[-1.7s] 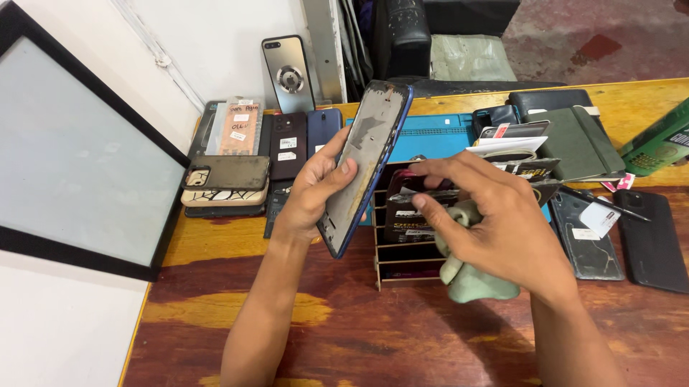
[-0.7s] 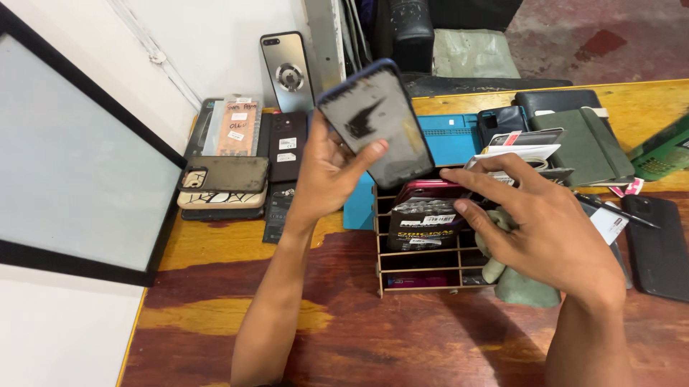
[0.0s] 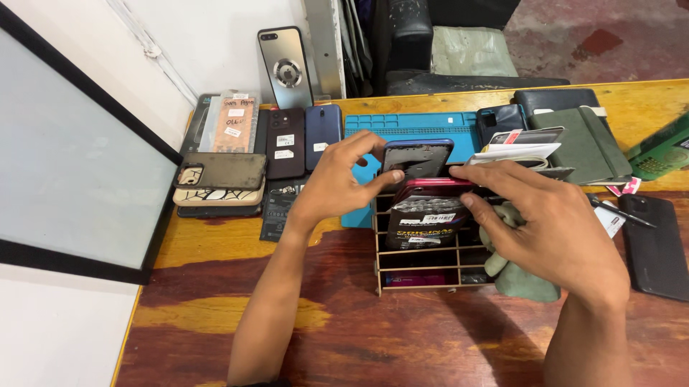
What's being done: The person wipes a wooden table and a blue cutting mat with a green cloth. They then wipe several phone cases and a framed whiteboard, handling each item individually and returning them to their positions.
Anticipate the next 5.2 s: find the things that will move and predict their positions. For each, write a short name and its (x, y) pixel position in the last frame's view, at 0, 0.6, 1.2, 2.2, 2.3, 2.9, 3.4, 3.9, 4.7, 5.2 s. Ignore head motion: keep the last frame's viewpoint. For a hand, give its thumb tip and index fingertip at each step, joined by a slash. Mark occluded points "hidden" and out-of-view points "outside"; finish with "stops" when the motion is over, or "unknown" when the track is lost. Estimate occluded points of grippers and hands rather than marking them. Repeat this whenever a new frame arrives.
green cloth: (519, 271) (597, 272) (530, 288) (573, 285) (590, 287) (612, 281) (614, 271) (612, 272) (636, 275) (639, 276)
red phone: (433, 189) (440, 187) (428, 170) (422, 158) (425, 161) (425, 177) (427, 179) (445, 178) (430, 198) (424, 214)
black packet with yellow ORIGINAL lettering: (426, 223) (433, 220) (427, 223) (472, 239) (489, 245) (535, 209) (560, 190) (558, 195) (584, 186) (583, 188)
left hand: (403, 178)/(390, 154) (422, 231)/(423, 188) (397, 165)/(402, 143) (392, 155)/(390, 128) (395, 162)/(396, 137) (404, 174)/(405, 151) (397, 215)/(389, 212) (418, 199)/(409, 184) (405, 214)/(395, 191) (416, 256)/(401, 191)
right hand: (464, 202)/(457, 170) (546, 197)/(538, 181) (453, 234)/(460, 196) (518, 253)/(501, 222) (549, 254)/(529, 224) (574, 213)/(591, 183) (591, 202)/(599, 196) (579, 207)/(588, 204) (630, 208)/(610, 224) (636, 197)/(615, 212)

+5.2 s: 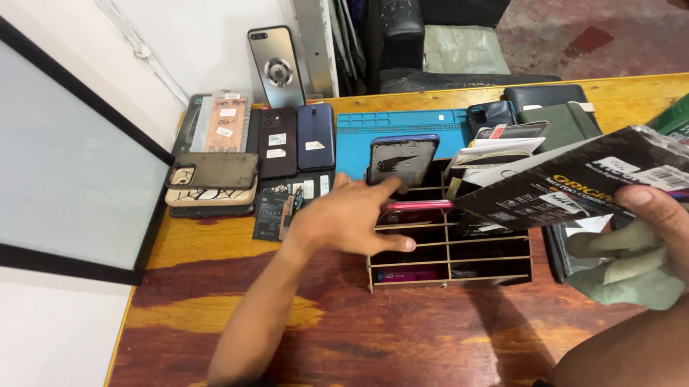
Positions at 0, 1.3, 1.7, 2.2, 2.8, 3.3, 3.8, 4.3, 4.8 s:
green cloth: (627, 269) (627, 265) (631, 270) (624, 265) (573, 261) (508, 252) (512, 250) (625, 257) (596, 242)
red phone: (416, 211) (417, 217) (412, 222) (402, 209) (414, 177) (414, 169) stops
black packet with yellow ORIGINAL lettering: (571, 183) (569, 185) (571, 187) (567, 183) (512, 188) (445, 185) (425, 205) (421, 200) (421, 200)
left hand: (407, 252)/(393, 188) (390, 249)/(406, 209) (392, 255)/(406, 211) (393, 227)/(393, 213) (406, 197)/(393, 175) (397, 219)/(394, 189) (392, 236)/(375, 215) (385, 242)/(358, 217) (455, 262)/(438, 228)
right hand: (622, 190)/(603, 206) (618, 198)/(604, 218) (627, 197)/(615, 220) (625, 192)/(627, 179) (548, 196)/(564, 162) (467, 203)/(474, 166) (453, 210)/(459, 170) (585, 177)/(594, 159) (527, 207)/(537, 188)

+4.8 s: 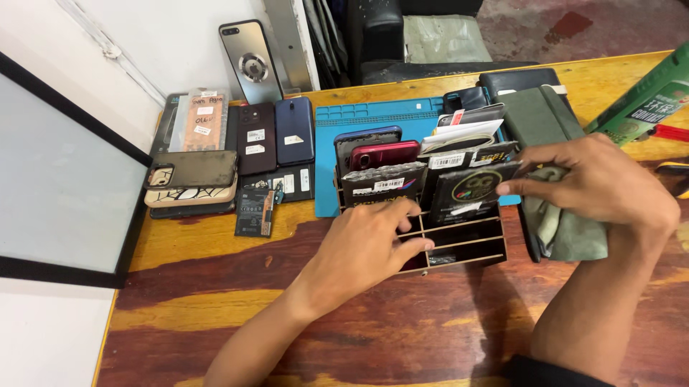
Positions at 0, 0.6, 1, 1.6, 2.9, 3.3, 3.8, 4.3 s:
green cloth: (568, 220) (553, 225) (582, 221) (564, 207) (595, 191) (591, 226) (584, 231) (554, 169)
black packet with round gold OG logo: (474, 191) (460, 162) (390, 207) (385, 211) stops
black Meetoo packet: (465, 161) (465, 161) (465, 161) (488, 160) (490, 136) (479, 167) (464, 188) (460, 178)
left hand: (432, 246)/(416, 215) (422, 209)/(418, 182) (366, 228)/(358, 219) (368, 236)/(343, 224) (461, 152)/(455, 115) (450, 186)/(447, 158) (437, 144)/(427, 127) (445, 120)/(452, 116)
right hand: (502, 189)/(512, 171) (535, 158)/(541, 140) (531, 164)/(543, 141) (529, 159)/(545, 157) (607, 112)/(592, 118) (551, 169)/(539, 146) (513, 194)/(508, 162) (596, 74)/(560, 104)

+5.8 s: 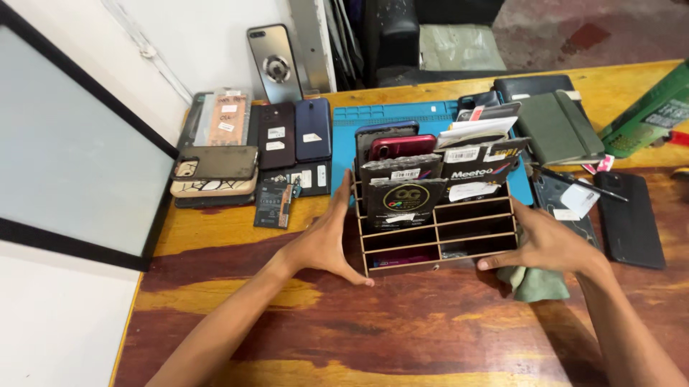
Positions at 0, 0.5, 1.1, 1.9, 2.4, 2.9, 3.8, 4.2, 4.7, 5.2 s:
green cloth: (535, 282) (526, 285) (449, 290) (197, 259) (188, 271) (188, 270) (210, 249) (255, 299) (205, 219) (291, 316)
red phone: (403, 146) (394, 147) (420, 138) stops
black packet with yellow ORIGINAL lettering: (402, 171) (394, 167) (414, 161) stops
left hand: (370, 284)/(342, 172) (360, 284)/(335, 166) (344, 261)/(338, 204) (191, 275)/(187, 236) (161, 292)/(184, 256) (157, 297)/(181, 249) (191, 271)/(204, 236) (275, 317)/(276, 294) (197, 240)/(199, 209) (311, 331)/(315, 297)
right hand: (480, 267)/(492, 184) (476, 268)/(486, 189) (431, 241)/(419, 230) (269, 286)/(258, 270) (277, 287)/(269, 277) (283, 283)/(272, 272) (292, 262)/(276, 241) (298, 253)/(292, 227) (293, 247)/(284, 210) (305, 227)/(304, 215)

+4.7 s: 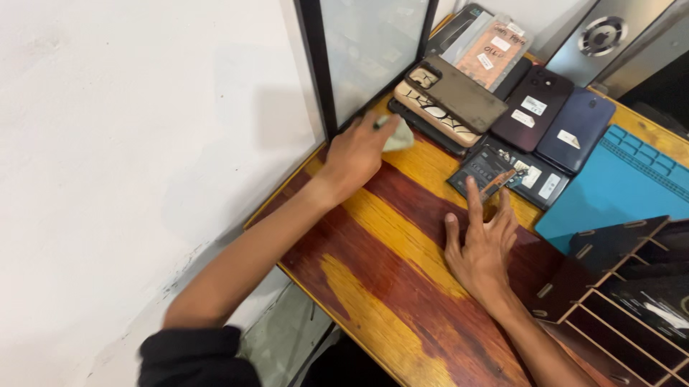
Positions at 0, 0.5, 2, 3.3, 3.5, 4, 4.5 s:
green cloth: (394, 133) (401, 273) (428, 339) (421, 335) (426, 330) (455, 202) (450, 381)
flat black phone battery: (480, 175) (475, 177) (610, 188) (495, 234) (547, 233) (600, 244) (554, 250)
left hand: (373, 145)/(396, 120) (409, 300)/(436, 279) (409, 360)/(443, 318) (415, 332)/(436, 301) (398, 314)/(456, 301) (427, 228)/(447, 194) outside
right hand: (448, 220)/(469, 182) (466, 209)/(469, 196) (602, 204)/(635, 193) (471, 234)/(507, 223) (526, 220)/(574, 200) (578, 219)/(643, 193) (537, 236)/(571, 206)

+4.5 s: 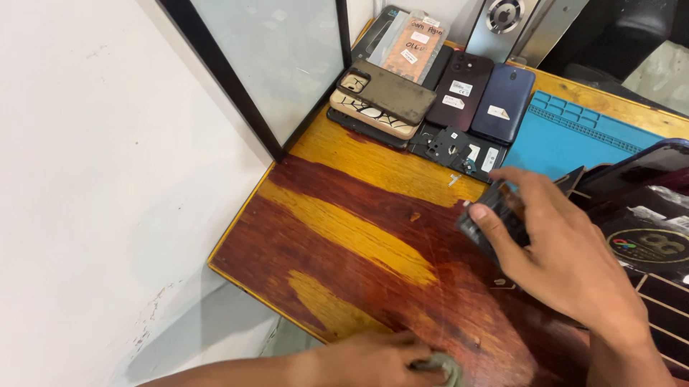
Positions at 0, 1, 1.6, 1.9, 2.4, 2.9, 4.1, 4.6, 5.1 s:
green cloth: (439, 369) (396, 344) (441, 283) (404, 277) (384, 289) (370, 241) outside (320, 99) (392, 265)
flat black phone battery: (493, 220) (441, 299) (444, 239) (431, 256) (438, 278) stops
black-framed whiteboard: (274, 60) (274, 60) (274, 60) (274, 60) (275, 59) (278, 18) (390, 160) (391, 126) (385, 128)
left hand: outside/(443, 379) (368, 372)/(399, 339) (417, 315)/(442, 264) (387, 295)/(400, 242) (293, 139)/(249, 110) (277, 100)/(237, 91) (339, 180)/(329, 159) (294, 161)/(308, 130) (323, 155)/(326, 138)
right hand: (478, 210)/(506, 175) (451, 289)/(455, 251) (464, 241)/(460, 237) (440, 250)/(438, 225) (371, 298)/(360, 259) (365, 245)/(364, 216) (488, 6)/outside (303, 136)/(262, 104) (396, 288)/(356, 278)

